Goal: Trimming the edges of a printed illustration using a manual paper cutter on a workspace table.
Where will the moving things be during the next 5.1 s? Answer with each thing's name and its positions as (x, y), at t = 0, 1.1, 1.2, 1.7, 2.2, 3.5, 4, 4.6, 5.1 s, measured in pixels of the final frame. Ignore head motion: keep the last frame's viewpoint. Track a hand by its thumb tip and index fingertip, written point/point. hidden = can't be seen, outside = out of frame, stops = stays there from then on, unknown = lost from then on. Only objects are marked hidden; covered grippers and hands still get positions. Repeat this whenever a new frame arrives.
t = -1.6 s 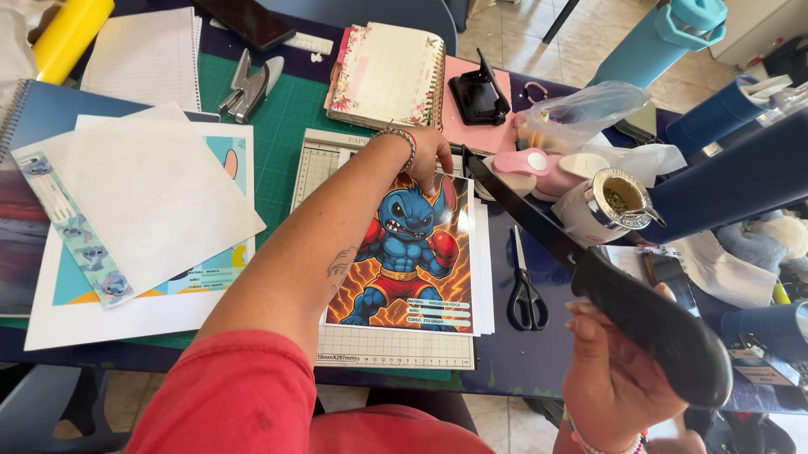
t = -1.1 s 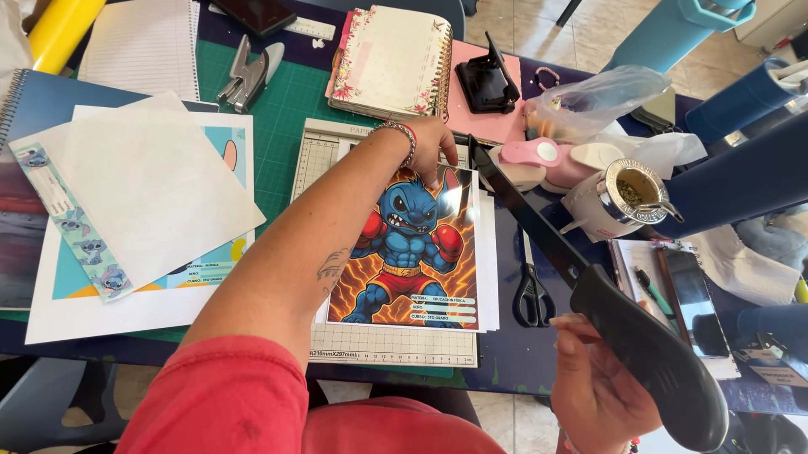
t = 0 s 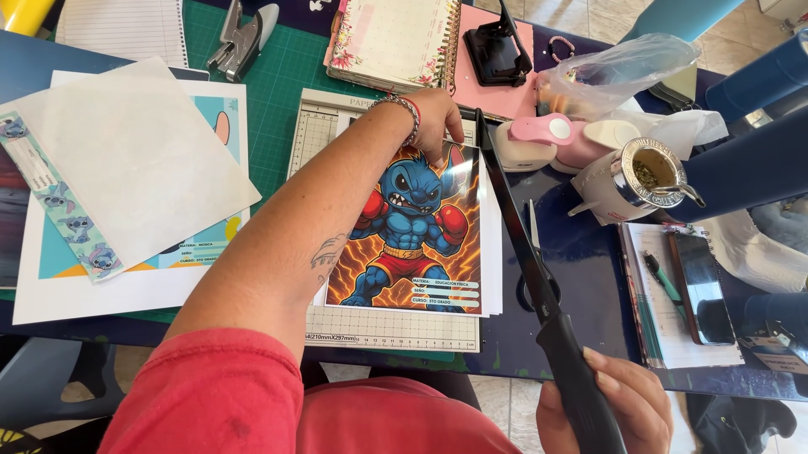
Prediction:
boxing Stitch print: (408, 224) (406, 225) (406, 226) (407, 223) (408, 224) (407, 224) (406, 245) (407, 229) (409, 223)
left hand: (438, 170)/(458, 144) (438, 175)/(459, 146) (438, 175)/(458, 146) (437, 176)/(459, 145) (437, 175)/(457, 145) (438, 174)/(457, 146) (474, 231)/(474, 179) (473, 287)/(478, 176) (474, 286)/(477, 175)
right hand: (548, 385)/(604, 381) (465, 361)/(502, 315) (478, 356)/(502, 319) (497, 316)/(499, 304) (490, 308)/(494, 299) (489, 314)/(475, 307) (488, 313)/(474, 304) (490, 314)/(476, 306) (509, 332)/(507, 321)

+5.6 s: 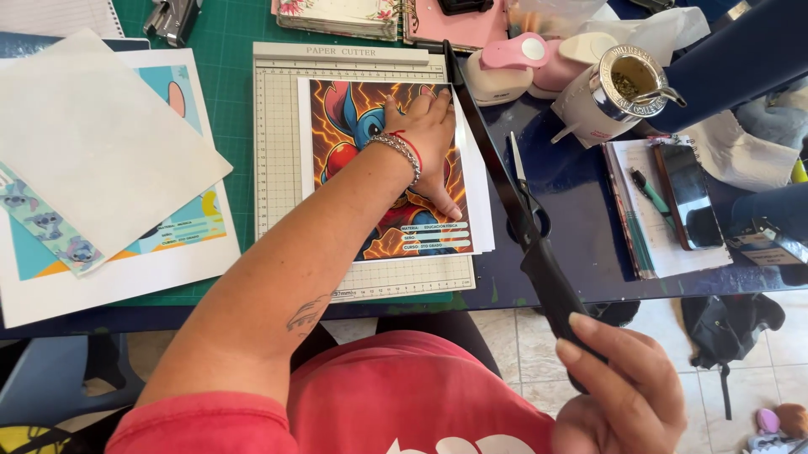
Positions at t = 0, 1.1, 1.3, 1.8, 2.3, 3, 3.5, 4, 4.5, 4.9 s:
boxing Stitch print: (389, 170) (387, 172) (389, 172) (390, 173) (391, 177) (397, 168) (393, 165) (347, 126) (313, 261) (330, 281)
black paper cutter blade arm: (537, 255) (482, 261) (480, 267) (634, 119) (618, 98) stops
left hand: (460, 225)/(452, 112) (462, 227)/(457, 107) (462, 225)/(458, 107) (459, 223)/(458, 105) (458, 222)/(456, 107) (443, 107)/(429, 79) (452, 81)/(449, 67) outside (190, 234)/(219, 213) (300, 233)/(317, 218)
right hand: (591, 380)/(570, 350) (485, 337)/(505, 293) (480, 339)/(498, 293) (622, 240)/outside (464, 221)/(483, 181) (455, 221)/(478, 184) (456, 219)/(476, 187) (447, 209)/(450, 184) (435, 215)/(419, 210) (429, 226)/(420, 194)

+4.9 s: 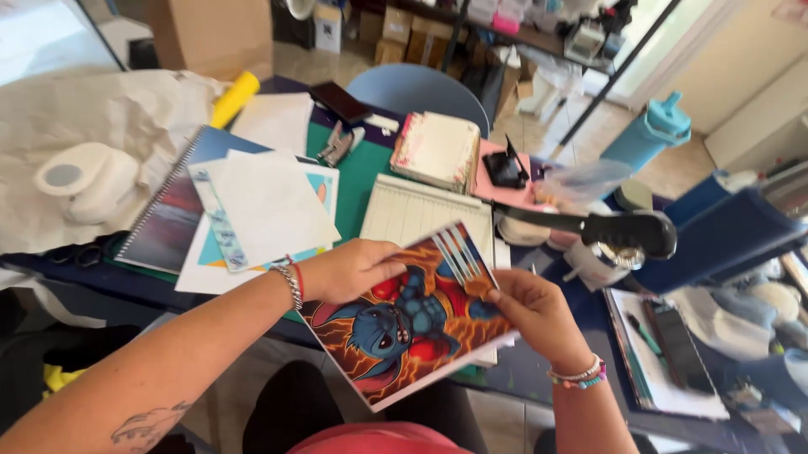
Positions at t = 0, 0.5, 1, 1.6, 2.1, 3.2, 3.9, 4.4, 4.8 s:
boxing Stitch print: (401, 315) (438, 303) (449, 274) (449, 257) stops
black paper cutter blade arm: (587, 227) (587, 227) (587, 227) (587, 227) (587, 227) (587, 227) (589, 255) (578, 274) (575, 281)
left hand: (401, 270)/(406, 270) (402, 261)/(415, 255) (418, 241)/(422, 253) (426, 225)/(422, 242) (429, 221)/(430, 235) (425, 223)/(424, 236) stops
right hand: (476, 294)/(473, 273) (490, 333)/(487, 317) (499, 286)/(513, 268) (490, 271)/(505, 256) (487, 272)/(505, 253) (569, 295)/(576, 274) (594, 290)/(646, 257) (581, 309)/(621, 288) (578, 314)/(611, 298)

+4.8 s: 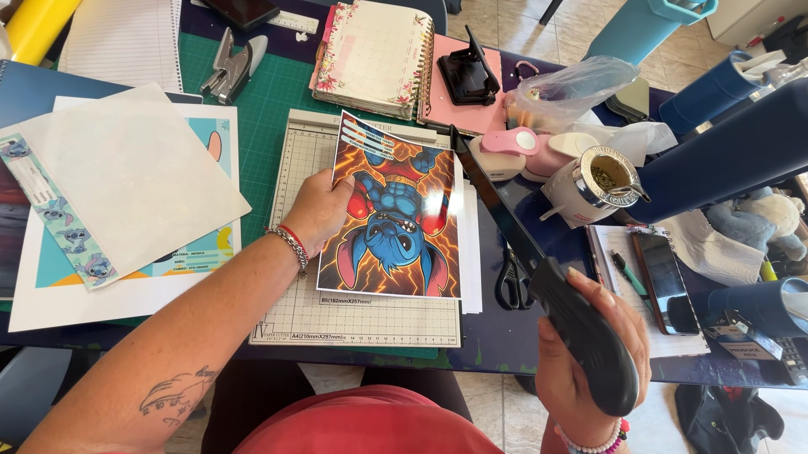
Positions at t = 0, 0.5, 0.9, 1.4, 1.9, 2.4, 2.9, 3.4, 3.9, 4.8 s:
black paper cutter blade arm: (545, 272) (543, 278) (545, 283) (545, 283) (545, 283) (545, 283) (545, 283) (545, 287) (520, 312) (484, 328)
left hand: (351, 176)/(356, 186) (350, 177)/(356, 189) (351, 177)/(357, 187) (361, 181)/(346, 138) (464, 271)/(459, 168) (465, 280)/(455, 174) (463, 280)/(456, 175) (455, 280)/(455, 173) (452, 278)/(451, 171) (460, 281)/(458, 170)
right hand: (547, 318)/(593, 296) (510, 305)/(566, 277) (394, 357)/(417, 299) (390, 360)/(416, 296) (395, 359)/(419, 298) (480, 320)/(469, 304) (478, 303)/(483, 279) (531, 337)/(586, 304) (535, 397)/(582, 382) (473, 405)/(499, 353)

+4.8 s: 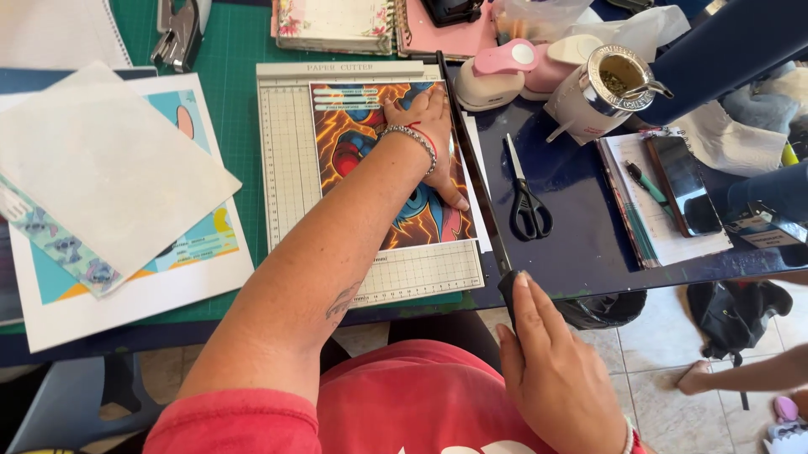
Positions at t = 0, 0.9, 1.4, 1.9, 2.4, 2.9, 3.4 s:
boxing Stitch print: (391, 166) (396, 167) (402, 168) (396, 171) (386, 229) (391, 164) (389, 168)
black paper cutter blade arm: (501, 259) (491, 267) (487, 252) (484, 253) (490, 259) (489, 280) (489, 280)
left hand: (468, 216)/(448, 97) (472, 215)/(455, 99) (459, 132)/(448, 94) (446, 148)/(442, 83) (417, 171)/(411, 105) (267, 38)/(290, 38) (278, 198)/(256, 151)
right hand: (501, 334)/(520, 280) (492, 341)/(505, 290) (481, 330)/(500, 278) (466, 326)/(494, 275) (472, 340)/(504, 274) (478, 224)/(485, 212) (435, 185)/(431, 172)

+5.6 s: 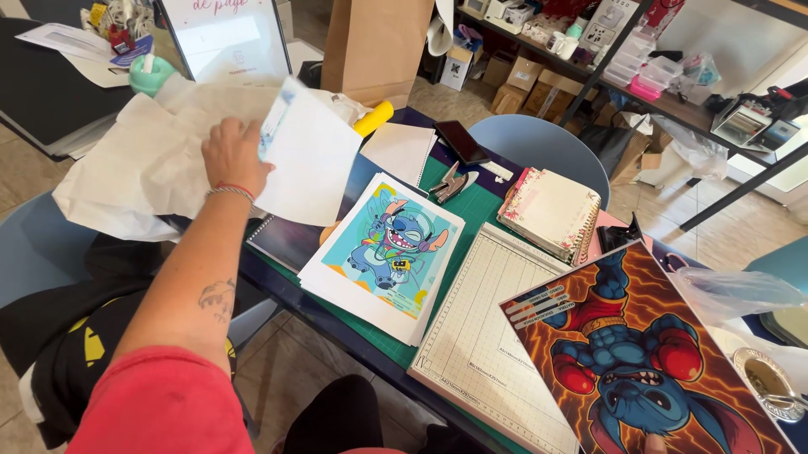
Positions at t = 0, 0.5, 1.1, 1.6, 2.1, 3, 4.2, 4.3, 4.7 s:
boxing Stitch print: hidden hidden (598, 371) (502, 312) (456, 290) (423, 218) (529, 303) (533, 318) (548, 324)
white sheet with Stitch border: (300, 154) (337, 158) stops
turquoise Stitch with headphones print: (385, 252) (387, 250) (408, 200) (292, 158) (184, 185) (232, 249) (423, 315) (425, 332) (475, 264)
Stitch print with white cloud: hidden hidden hidden hidden hidden (400, 259) (382, 235) stops
left hand: (269, 165)/(259, 127) (336, 262)/(323, 245) (328, 180)/(332, 169) (152, 226)/(157, 216) (60, 277)/(57, 263) (130, 317)/(126, 306) (435, 301)/(428, 260) (444, 323)/(428, 280) (466, 323)/(437, 270)

